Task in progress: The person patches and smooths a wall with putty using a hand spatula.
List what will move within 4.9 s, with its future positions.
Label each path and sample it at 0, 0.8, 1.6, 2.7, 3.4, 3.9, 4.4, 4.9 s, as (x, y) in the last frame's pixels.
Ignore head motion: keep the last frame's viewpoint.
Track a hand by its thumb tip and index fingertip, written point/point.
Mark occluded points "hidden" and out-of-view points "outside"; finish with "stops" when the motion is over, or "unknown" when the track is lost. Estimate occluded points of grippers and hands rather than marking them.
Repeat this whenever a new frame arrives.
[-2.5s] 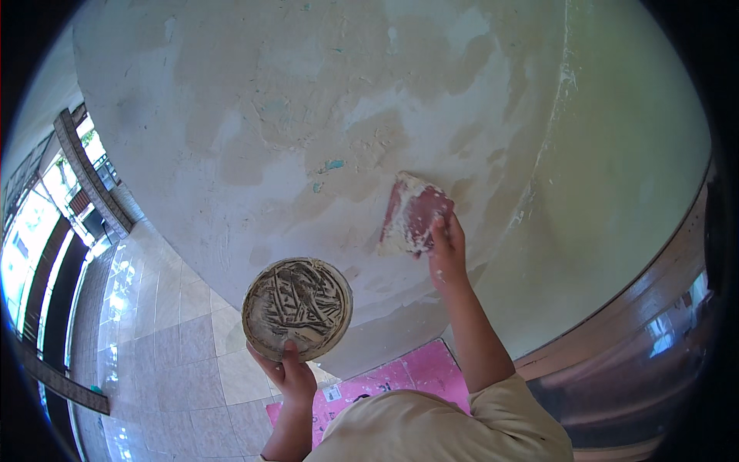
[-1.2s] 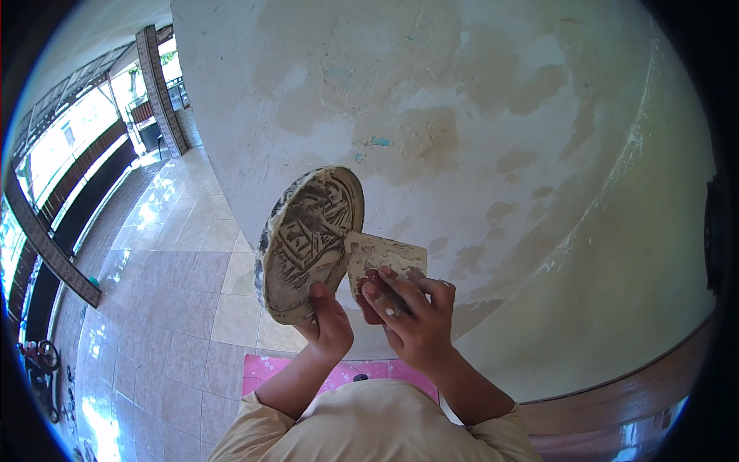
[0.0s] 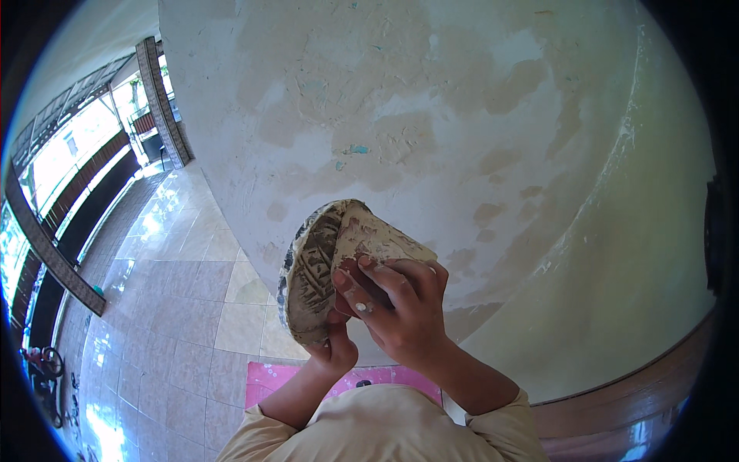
round putty-smeared lid: (323, 273) (307, 266) (292, 271) (296, 268) (290, 232) (298, 236) (310, 243) (300, 260)
red plastic putty spatula: (379, 256) (329, 264) (401, 201) (424, 236) (371, 273) (364, 266) (353, 268) (362, 269)
left hand: (329, 315)/(312, 287) (299, 314)/(276, 283) (274, 303)/(255, 277) (278, 297)/(259, 268) (280, 281)/(244, 251) (284, 285)/(248, 255) (299, 295)/(264, 264) (286, 298)/(265, 271)
right hand: (357, 305)/(340, 278) (307, 309)/(288, 301) (423, 204)/(427, 199) (448, 231)/(443, 229) (364, 315)/(363, 301) (358, 303)/(354, 296) (343, 308)/(342, 292) (374, 289)/(387, 280)

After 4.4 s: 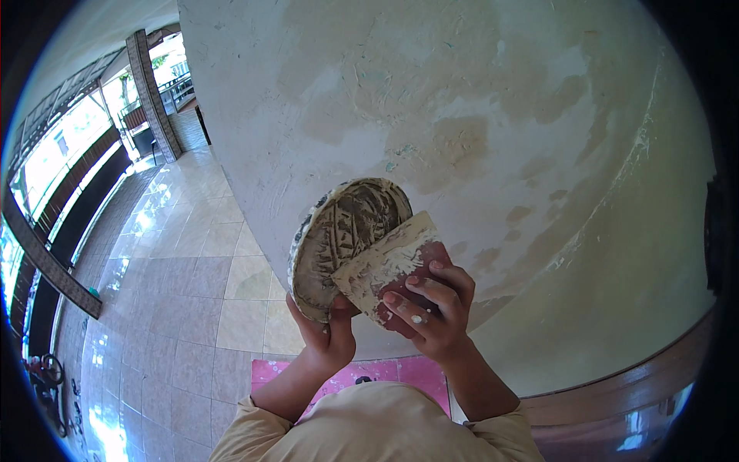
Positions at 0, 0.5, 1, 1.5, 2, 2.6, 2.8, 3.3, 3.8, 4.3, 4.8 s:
round putty-smeared lid: (348, 247) (328, 262) (312, 288) stops
red plastic putty spatula: (395, 273) (412, 275) (450, 202) (470, 205) (483, 217) (432, 208) (461, 213) (431, 197) (436, 198) (437, 197) (428, 184)
left hand: (336, 304)/(299, 272) (315, 304)/(289, 276) (297, 323)/(272, 293) (293, 319)/(272, 289) (289, 315)/(273, 287) stops
right hand: (384, 314)/(386, 299) (424, 295)/(441, 287) (466, 199)/(472, 202) (487, 207)/(489, 207) (500, 223)/(500, 219) (456, 206)/(460, 209) (477, 212)/(482, 215) (415, 232)/(410, 208) (423, 233)/(415, 206) (420, 227)/(413, 204) (414, 223)/(409, 199)

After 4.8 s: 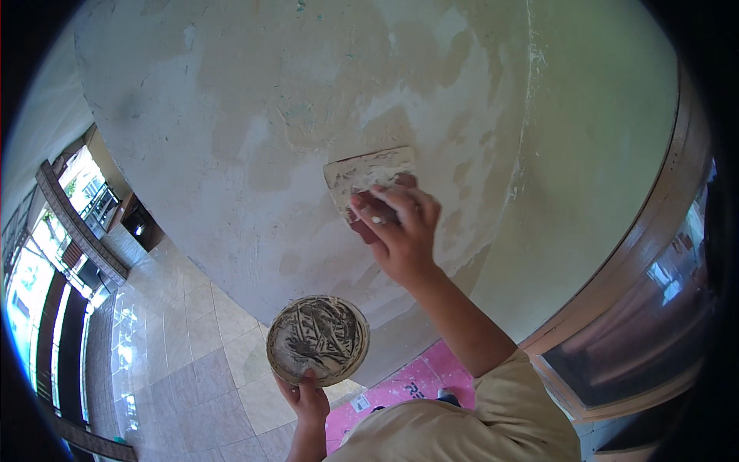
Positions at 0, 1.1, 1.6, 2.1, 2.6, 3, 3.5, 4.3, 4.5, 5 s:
round putty-smeared lid: (318, 341) (320, 336) (329, 343) (340, 359) (340, 356) (324, 347) (329, 328) (333, 330) stops
red plastic putty spatula: (372, 189) (491, 238) (463, 368) (465, 365) (455, 373) (442, 356) (454, 165) outside outside outside
left hand: (308, 373)/(280, 352) (311, 373)/(279, 350) (324, 392)/(283, 369) (352, 408)/(294, 397) (345, 405)/(297, 396) (325, 395)/(281, 372) (319, 366)/(291, 341) (325, 366)/(299, 344) (327, 367)/(300, 345) (329, 371)/(297, 345)
right hand: (377, 230)/(362, 212) (499, 248)/(500, 238) (485, 376)/(483, 380) (473, 382)/(468, 392) (462, 387)/(454, 402) (457, 365)/(471, 369) (472, 171)/(497, 138) outside outside outside

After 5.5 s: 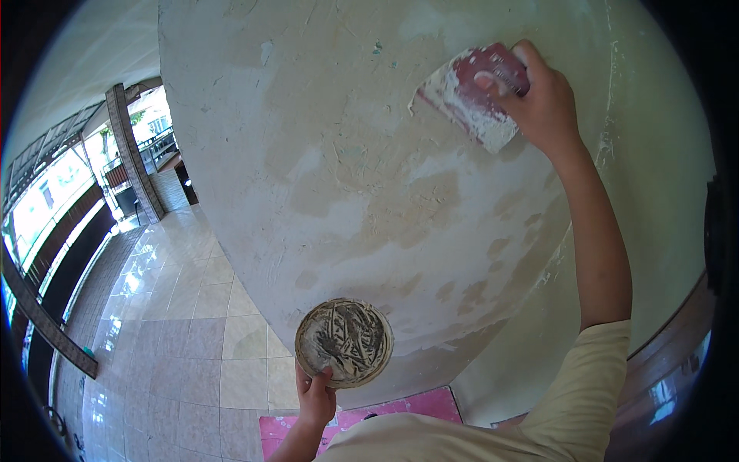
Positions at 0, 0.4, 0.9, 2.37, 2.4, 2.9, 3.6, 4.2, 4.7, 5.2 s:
red plastic putty spatula: (471, 95) (475, 83) (502, 87) outside outside (417, 263) (451, 318) (410, 364) (400, 365) (400, 365)
right hand: (478, 79)/(514, 63) (478, 77)/(512, 58) (508, 70)/(534, 63) outside/(540, 0) outside (435, 280)/(427, 269) (477, 319)/(477, 304) (432, 353)/(430, 340) (420, 350)/(419, 337) (426, 351)/(422, 341)

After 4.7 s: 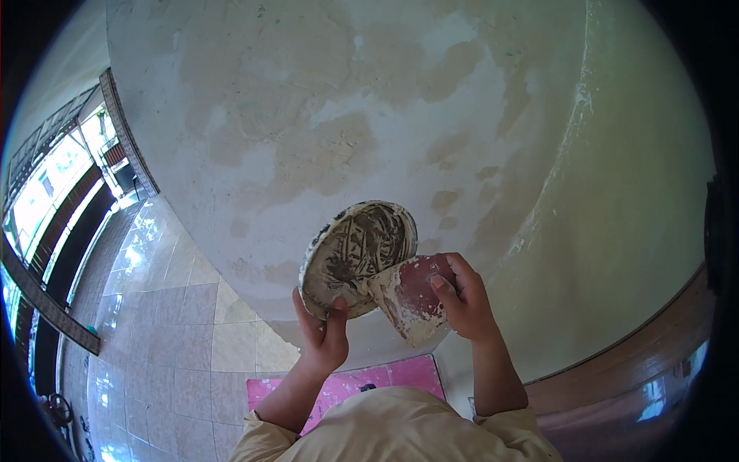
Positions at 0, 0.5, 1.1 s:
red plastic putty spatula: (412, 296) (413, 295) (428, 278)
left hand: (338, 302)/(315, 274) (333, 297)/(315, 269) (323, 296)/(302, 269)
right hand: (434, 277)/(432, 264) (442, 276)/(435, 267) (455, 265)/(452, 259)

